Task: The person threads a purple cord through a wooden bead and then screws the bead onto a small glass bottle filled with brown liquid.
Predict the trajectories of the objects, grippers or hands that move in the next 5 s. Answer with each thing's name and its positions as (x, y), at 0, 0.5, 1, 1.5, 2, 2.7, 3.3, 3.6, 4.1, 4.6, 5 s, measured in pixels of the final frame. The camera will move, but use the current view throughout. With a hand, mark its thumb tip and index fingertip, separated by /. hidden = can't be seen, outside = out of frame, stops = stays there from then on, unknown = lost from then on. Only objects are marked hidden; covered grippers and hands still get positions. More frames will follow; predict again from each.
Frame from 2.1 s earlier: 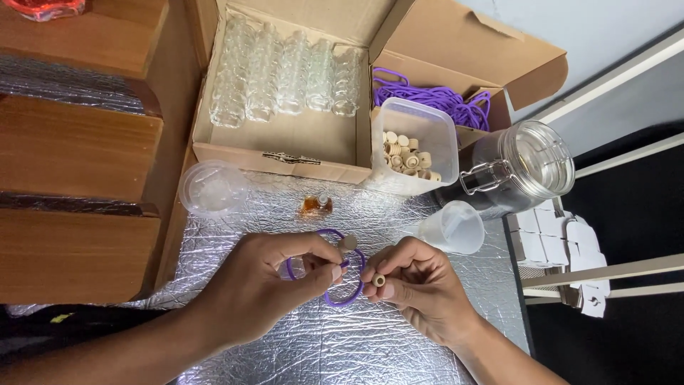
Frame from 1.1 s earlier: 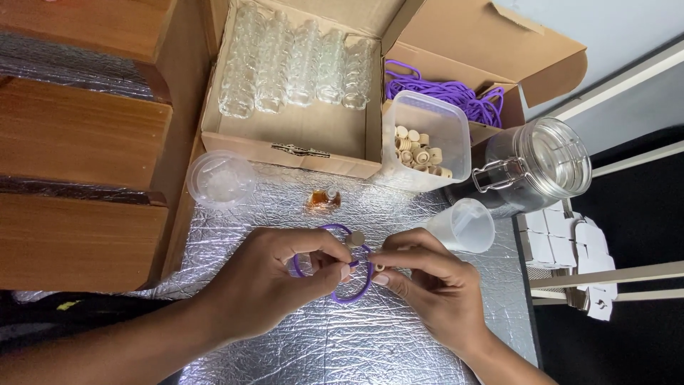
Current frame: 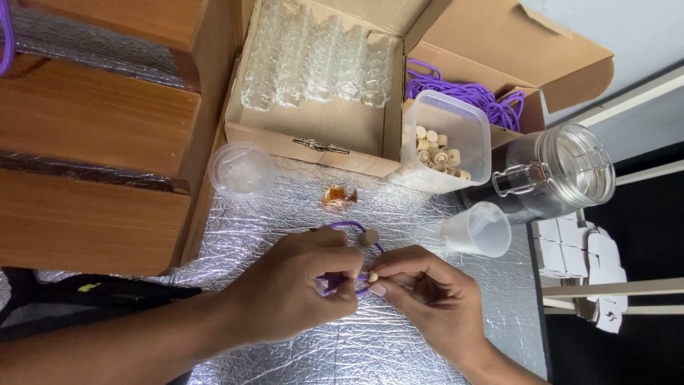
purple cord: (351, 224) (349, 224) (348, 225) (348, 225) (348, 227) (378, 263) (387, 275) (390, 277) (362, 299) (365, 295) (373, 298)
small wooden bead: (372, 276) (370, 278) (368, 279) (370, 276) (373, 280) hidden hidden (370, 286) (356, 287) (365, 287) (373, 283)
wooden bottle cap: (369, 237) (366, 237) (365, 238) (366, 238) (365, 241) (365, 244) (368, 244) (370, 252) (369, 247) (371, 246) (374, 242)
left hand: (350, 293)/(337, 295) (353, 290)/(345, 290) (357, 293)/(352, 291) (362, 291)/(361, 288) (367, 289)/(365, 287) (369, 295)/(376, 283) (363, 290)/(373, 279) (363, 270)/(349, 308) (352, 289)/(366, 332) (376, 318)/(373, 332) (383, 330)/(384, 344)
right hand: (376, 295)/(379, 272) (373, 296)/(373, 275) (372, 301)/(375, 277) (379, 294)/(379, 273) (383, 291)/(384, 281) (389, 286)/(387, 277) (454, 268)/(448, 264) (451, 280)/(450, 275) (357, 382)/(367, 378) (401, 284)/(378, 307) (382, 287)/(377, 305)

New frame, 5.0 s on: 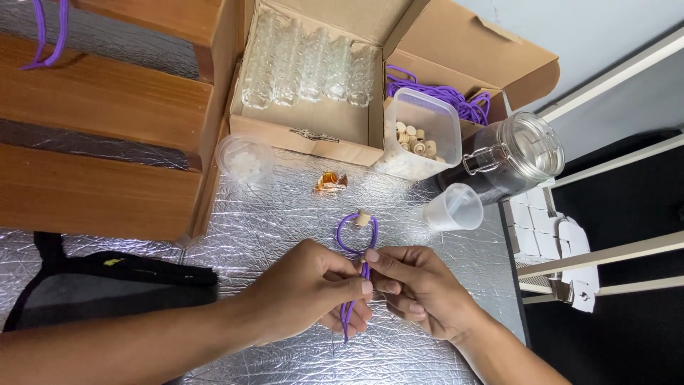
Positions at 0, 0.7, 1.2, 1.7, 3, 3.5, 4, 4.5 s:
purple cord: (363, 267) (366, 264) (372, 280) (374, 288) (364, 291) (361, 288) (368, 263) (369, 260)
small wooden bead: (363, 257) (368, 249) (373, 242) (381, 240) hidden (379, 246) (384, 241) (385, 241)
wooden bottle cap: (362, 218) (361, 210) (362, 226) (383, 225) (370, 241) (384, 232) (393, 230) (393, 230)
left hand: (373, 290)/(375, 305) (372, 285)/(370, 307) (375, 329)/(365, 347) (369, 354)/(351, 374) (372, 258)/(374, 250) (374, 273)/(371, 272) (371, 280)/(367, 284) (376, 273)/(374, 271)
right hand: (371, 259)/(367, 276) (377, 259)/(373, 264) (382, 249)/(363, 252) (389, 246)/(365, 247) (374, 269)/(358, 266) (382, 262)/(375, 256) (388, 252)/(379, 254) (387, 251)/(375, 248)

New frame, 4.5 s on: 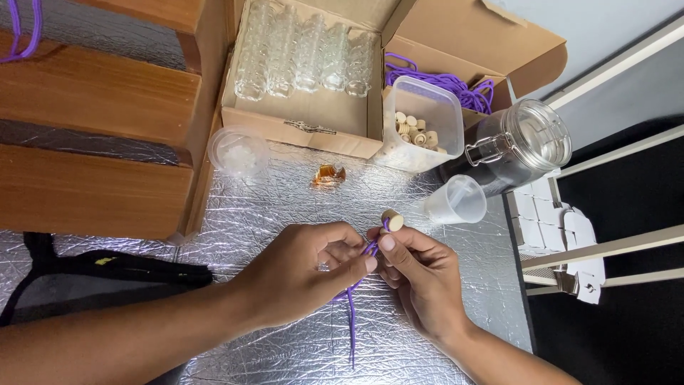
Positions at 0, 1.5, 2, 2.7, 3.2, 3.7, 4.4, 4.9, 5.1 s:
purple cord: (368, 252) (356, 286) (351, 282) (353, 287) (354, 288) (355, 286) (356, 285) (343, 290) (335, 299)
wooden bottle cap: (392, 221) (388, 227) (392, 227) (397, 226) (396, 223) (388, 219) (390, 215) (386, 220) (374, 230)
left hand: (374, 266)/(373, 264) (369, 269)/(372, 276) (369, 259)/(366, 268) (372, 265)/(372, 279) (372, 264)/(371, 279) (373, 262)/(377, 267) (375, 263)/(364, 285) (362, 235)/(365, 238) (371, 252)/(373, 244)
right hand: (386, 244)/(374, 241) (384, 249)/(380, 237) (378, 254)/(374, 243) (381, 244)/(379, 235) (382, 241)/(378, 233) (381, 245)/(374, 237) (385, 238)/(374, 233) (378, 249)/(375, 243) (364, 259)/(363, 251)

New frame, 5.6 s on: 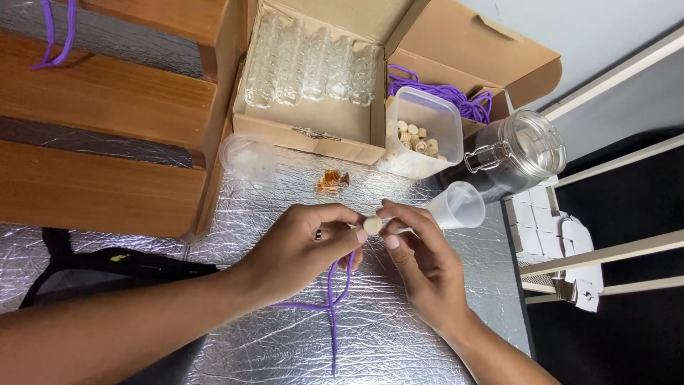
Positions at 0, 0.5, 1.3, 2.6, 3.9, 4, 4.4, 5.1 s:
purple cord: (332, 294) (386, 241) (365, 275) (370, 205) (327, 199) (327, 198) (323, 202) (321, 211)
small wooden bead: (396, 222) (406, 211) (401, 220) (390, 203) (383, 214) (383, 212) (378, 218) (380, 223)
wooden bottle cap: (372, 226) (418, 205) (410, 216) (395, 214) (389, 222) (389, 222) (386, 225) (387, 229)
small glass bottle of brown liquid: (332, 182) (332, 182) (332, 182) (379, 250) (376, 245) (374, 244) (372, 246) (369, 248)
left hand: (367, 238)/(379, 240) (381, 267)/(373, 295) (332, 196)/(346, 161) (377, 259)/(379, 245) (367, 236)/(378, 230) (366, 233)/(379, 228) (366, 239)/(369, 239) (361, 235)/(380, 256)
right hand: (390, 242)/(387, 207) (424, 222)/(414, 198) (419, 228)/(404, 204) (410, 214)/(398, 205) (403, 228)/(393, 212) (401, 229)/(392, 213) (397, 234)/(391, 217) (396, 234)/(391, 216)

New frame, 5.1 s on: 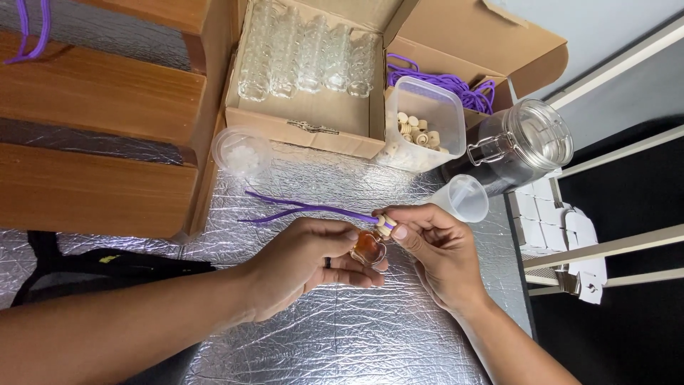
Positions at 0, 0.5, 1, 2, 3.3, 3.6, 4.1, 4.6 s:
left hand: (360, 234)/(380, 255) (368, 254)/(377, 242) (355, 232)/(362, 235) (355, 230)/(368, 240) (363, 236)/(377, 232) (373, 250)/(380, 245) (369, 252)/(375, 235) (367, 237)/(369, 238)

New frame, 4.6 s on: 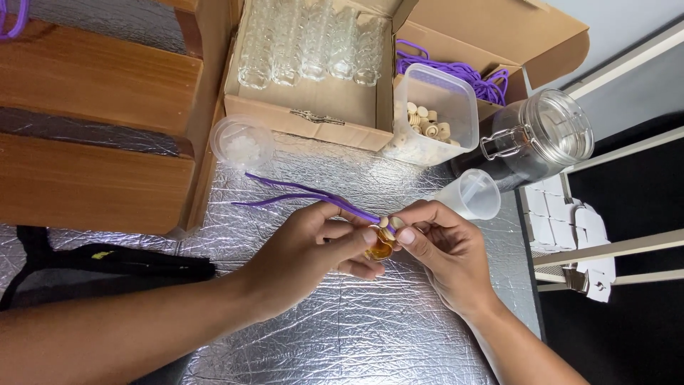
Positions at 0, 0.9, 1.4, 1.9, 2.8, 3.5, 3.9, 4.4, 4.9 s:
purple cord: (318, 195) (317, 202) (319, 204) (322, 204) (322, 210) (318, 205) (316, 185) (293, 171) (289, 162)
small wooden bead: (384, 222) (377, 233) (389, 225) (395, 224) (393, 233) (383, 219) (382, 212) (362, 186) (363, 168)
wooden bottle cap: (394, 226) (387, 234) (399, 226) (404, 225) (404, 233) (395, 221) (396, 215) (375, 190) (372, 174)
small glass bottle of brown liquid: (379, 246) (366, 250) (378, 245) (383, 246) (386, 254) (381, 242) (375, 229) (364, 203) (362, 187)
left hand: (375, 237)/(376, 237) (381, 269)/(371, 241) (375, 253)/(389, 245) (372, 238)/(392, 245) (377, 261)/(396, 241) (373, 246)/(393, 230) (371, 237)/(377, 220) (333, 221)/(352, 202) (335, 222)/(353, 187)
right hand: (401, 235)/(393, 222) (396, 243)/(386, 228) (399, 238)/(388, 219) (407, 238)/(397, 223) (401, 246)/(394, 234) (403, 242)/(392, 215) (396, 236)/(390, 214) (386, 216)/(383, 193) (389, 212)/(382, 186)

